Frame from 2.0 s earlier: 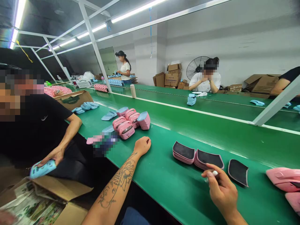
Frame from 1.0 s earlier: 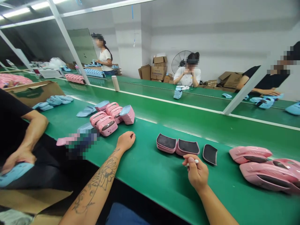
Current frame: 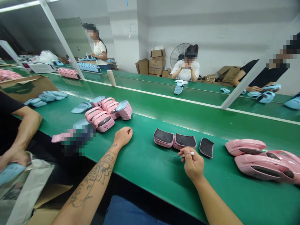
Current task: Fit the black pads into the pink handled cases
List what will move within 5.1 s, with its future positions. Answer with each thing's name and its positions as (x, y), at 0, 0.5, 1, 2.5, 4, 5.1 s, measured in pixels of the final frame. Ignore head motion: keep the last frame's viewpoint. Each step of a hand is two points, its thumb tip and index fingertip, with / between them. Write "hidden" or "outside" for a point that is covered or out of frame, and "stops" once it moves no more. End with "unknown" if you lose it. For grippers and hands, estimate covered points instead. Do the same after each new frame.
right hand: (186, 149)/(181, 151) (188, 148)/(183, 150) (185, 149)/(180, 151) (180, 152)/(176, 153) (182, 148)/(177, 152) (182, 148)/(177, 151)

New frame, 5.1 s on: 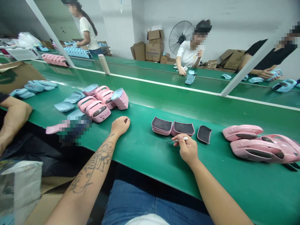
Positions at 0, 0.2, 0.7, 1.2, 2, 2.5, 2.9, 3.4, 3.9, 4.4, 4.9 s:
thin white-handled tool: (179, 141) (180, 140) (185, 142) (185, 141) (183, 141) (183, 141) (183, 141) (182, 141) (194, 141) (180, 141) (180, 141)
right hand: (179, 135)/(174, 139) (179, 135)/(174, 139) (188, 135)/(182, 140) (187, 135)/(181, 139) (184, 135)/(179, 138) (184, 135)/(179, 138) (184, 135)/(179, 138) (184, 134)/(179, 139) (195, 133)/(187, 137) (181, 136)/(175, 140) (180, 136)/(174, 140)

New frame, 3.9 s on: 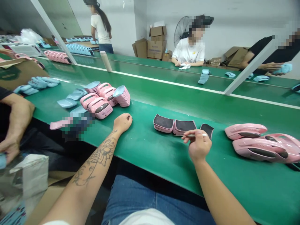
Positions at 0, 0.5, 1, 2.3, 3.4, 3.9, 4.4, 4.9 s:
thin white-handled tool: (195, 137) (180, 138) (180, 138) (180, 138) (181, 138) (180, 138) (180, 138) (183, 138)
right hand: (195, 130)/(188, 134) (182, 133)/(175, 137) (181, 133)/(175, 137) (181, 133)/(175, 137) (183, 132)/(176, 136) (180, 133)/(175, 137) (180, 132)/(175, 137) (184, 132)/(177, 136)

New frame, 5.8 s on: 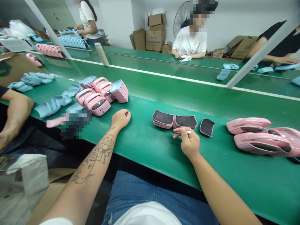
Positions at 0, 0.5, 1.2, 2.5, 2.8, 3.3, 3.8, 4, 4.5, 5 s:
thin white-handled tool: (182, 134) (193, 134) stops
right hand: (182, 129)/(176, 131) (192, 127)/(187, 129) stops

